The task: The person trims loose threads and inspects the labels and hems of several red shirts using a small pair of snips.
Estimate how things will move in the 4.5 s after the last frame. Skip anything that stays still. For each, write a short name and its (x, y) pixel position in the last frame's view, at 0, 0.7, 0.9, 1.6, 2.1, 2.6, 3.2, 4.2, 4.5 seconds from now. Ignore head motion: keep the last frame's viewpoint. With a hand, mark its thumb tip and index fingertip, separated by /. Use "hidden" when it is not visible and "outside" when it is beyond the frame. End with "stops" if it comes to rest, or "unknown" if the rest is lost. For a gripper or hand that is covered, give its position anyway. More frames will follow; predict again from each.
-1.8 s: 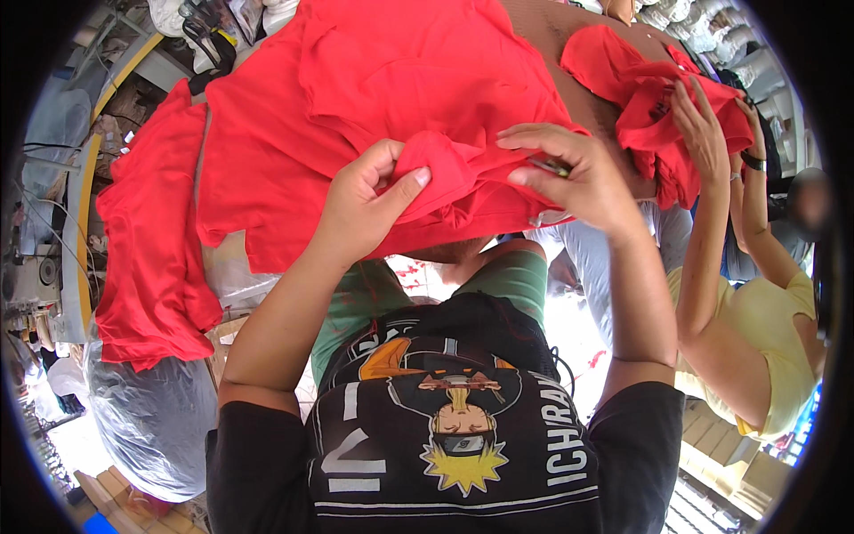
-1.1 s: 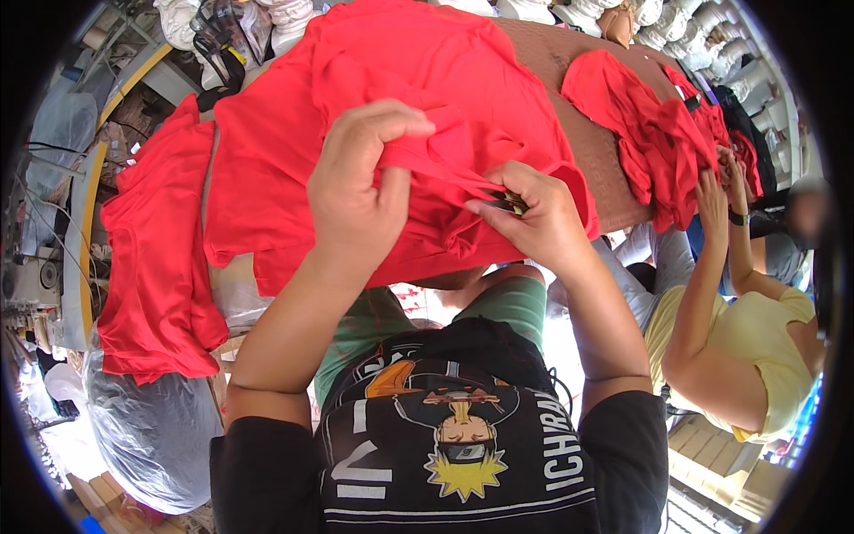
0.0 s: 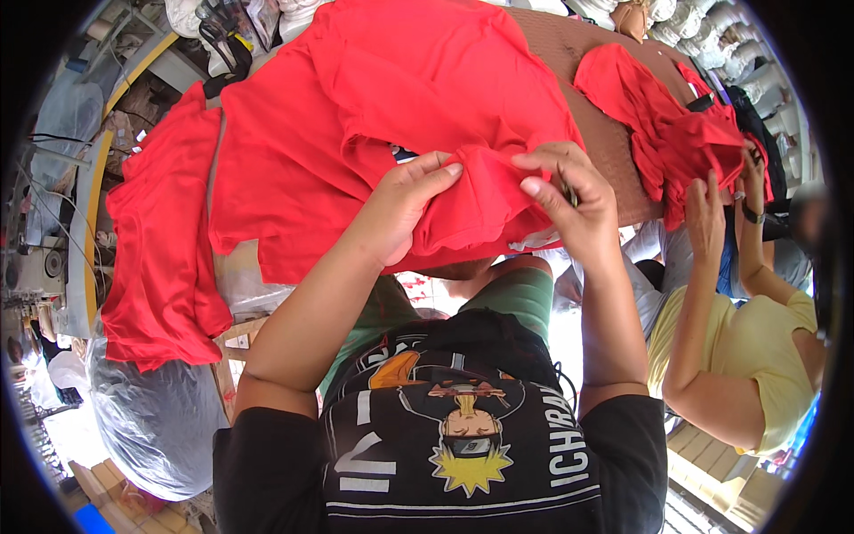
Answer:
red shirt with printed logo: (407, 120) (411, 129) (413, 131) (409, 133) (410, 138) stops
small thread snips: (567, 190) (534, 221) (562, 207) (527, 209) (506, 245) (544, 223) (551, 209) (541, 232) (540, 226)
left hand: (455, 162)/(472, 162) (486, 222)/(480, 192) (477, 221)/(470, 203) (458, 193)/(460, 199) (466, 207)/(469, 212) (465, 194)/(476, 185) (396, 341)/(420, 325) (476, 240)/(477, 222) (488, 236)/(489, 216)
right hand: (524, 184)/(518, 160) (510, 216)/(502, 194) (530, 202)/(528, 184) (501, 217)/(516, 188) (495, 254)/(506, 238) (528, 230)/(540, 212) (538, 218)/(549, 194) (510, 232)/(512, 215) (508, 228)/(513, 216)

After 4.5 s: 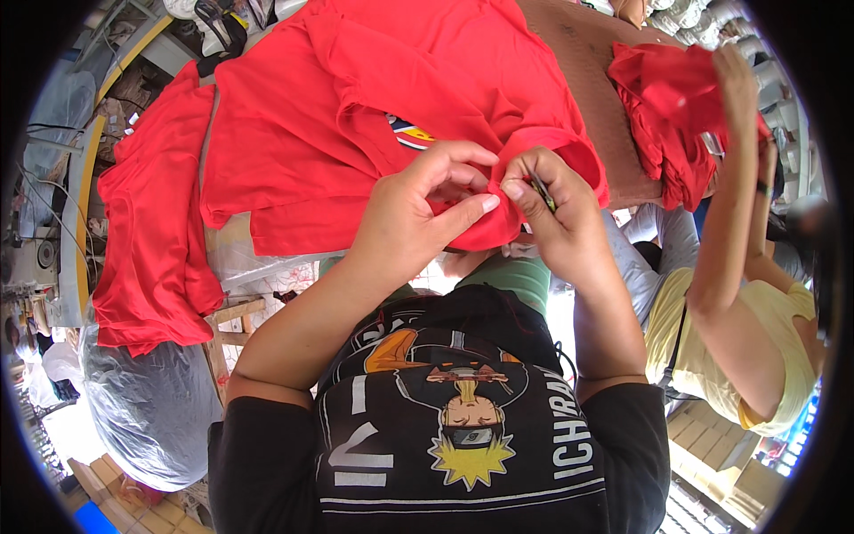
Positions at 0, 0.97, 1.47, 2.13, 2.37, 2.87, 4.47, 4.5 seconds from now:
small thread snips: (542, 190) (540, 195) (573, 181) (588, 144) (602, 144) (610, 149) (477, 76) (471, 77)
right hand: (508, 191)/(514, 179) (537, 207)/(545, 185) (573, 187)/(576, 164) (545, 147)/(549, 126) (563, 132)/(575, 111) (575, 140)/(593, 118) (468, 79)/(479, 75) (464, 78)/(474, 72)

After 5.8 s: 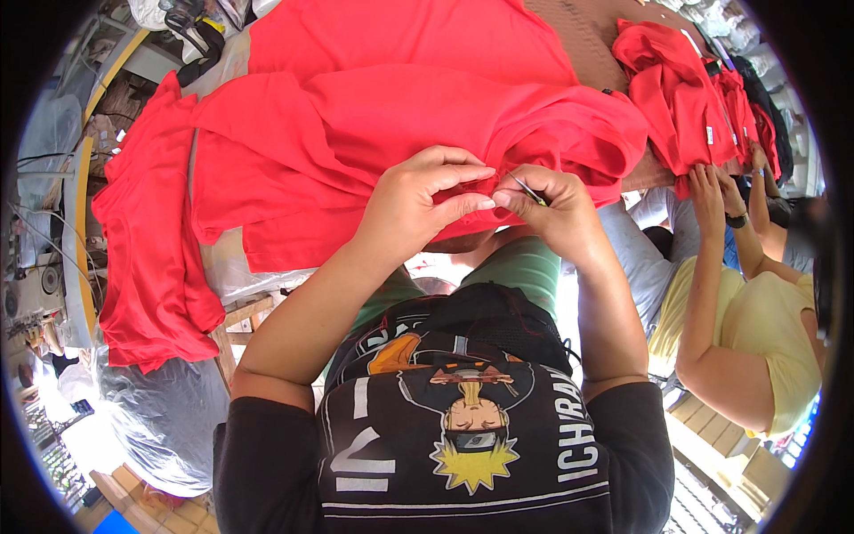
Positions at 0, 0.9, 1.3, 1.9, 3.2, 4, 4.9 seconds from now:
red shirt with printed logo: (420, 127) (418, 129) (416, 127) (415, 127) (409, 128) (403, 133) (402, 131)
small thread snips: (532, 194) (541, 185) (524, 194) (509, 147) (609, 186) (518, 191) (506, 189)
left hand: (481, 201)/(485, 177) (471, 181)/(469, 178) (472, 183)/(470, 180) (474, 187)/(470, 187) (455, 226)/(451, 188) (459, 199)/(453, 190) (461, 194)/(452, 183)
right hand: (496, 196)/(496, 199) (507, 192)/(504, 174) (498, 204)/(495, 196) (490, 167)/(483, 150) (597, 199)/(592, 174) (512, 204)/(507, 187) (501, 204)/(496, 182)

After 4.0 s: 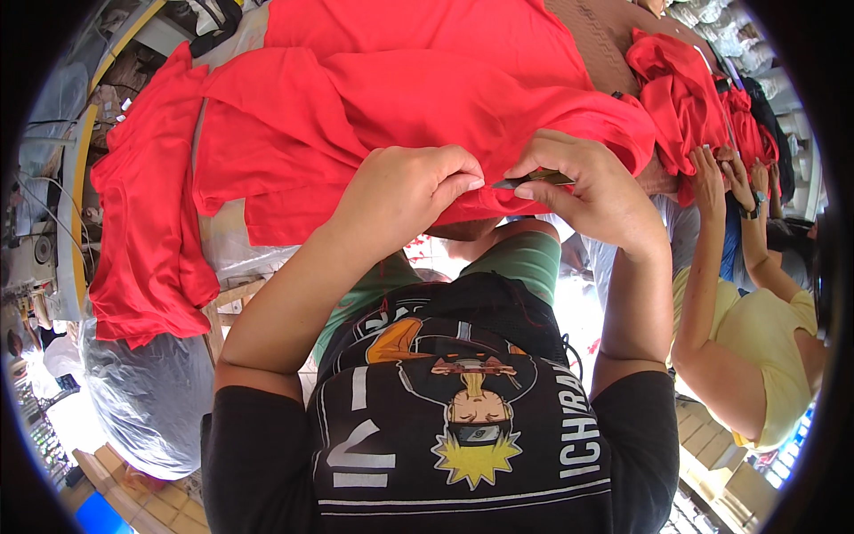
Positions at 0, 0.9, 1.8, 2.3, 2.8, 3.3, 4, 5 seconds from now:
small thread snips: (531, 180) (520, 178) (523, 184) (528, 170) (531, 170) (531, 174) (486, 191) (505, 182)
left hand: (472, 184)/(466, 175) (475, 179)/(466, 168) (462, 220)/(450, 176) (435, 195)/(435, 188) (409, 222)/(388, 212) (446, 193)/(435, 170) (437, 221)/(435, 209) (441, 221)/(445, 213)
right hand: (525, 193)/(521, 175) (514, 192)/(510, 170) (519, 197)/(505, 171) (515, 182)/(511, 171) (520, 181)/(513, 169) (524, 187)/(513, 172) (485, 205)/(475, 181) (498, 193)/(489, 175)

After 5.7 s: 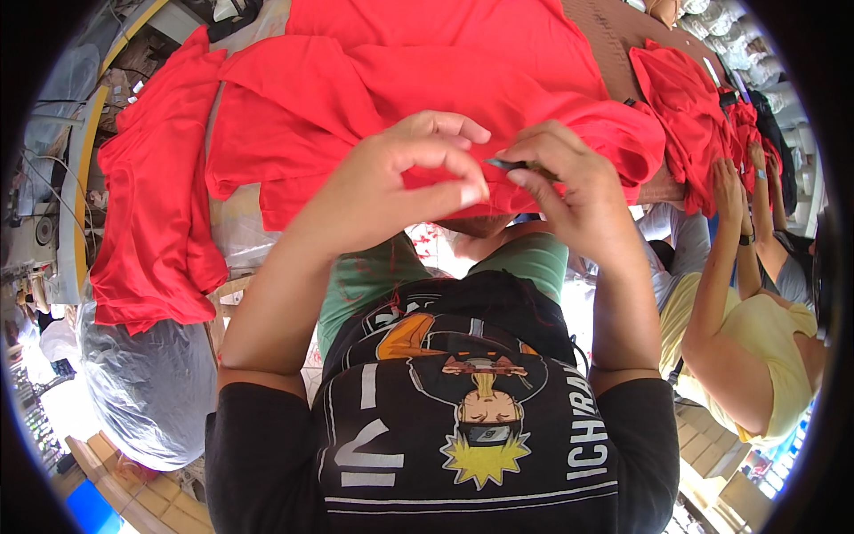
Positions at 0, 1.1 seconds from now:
red shirt with printed logo: (435, 104) (416, 116)
small thread snips: (523, 168) (573, 147)
left hand: (468, 189)/(471, 189) (358, 263)/(358, 246)
right hand: (521, 174)/(514, 150) (561, 155)/(559, 123)

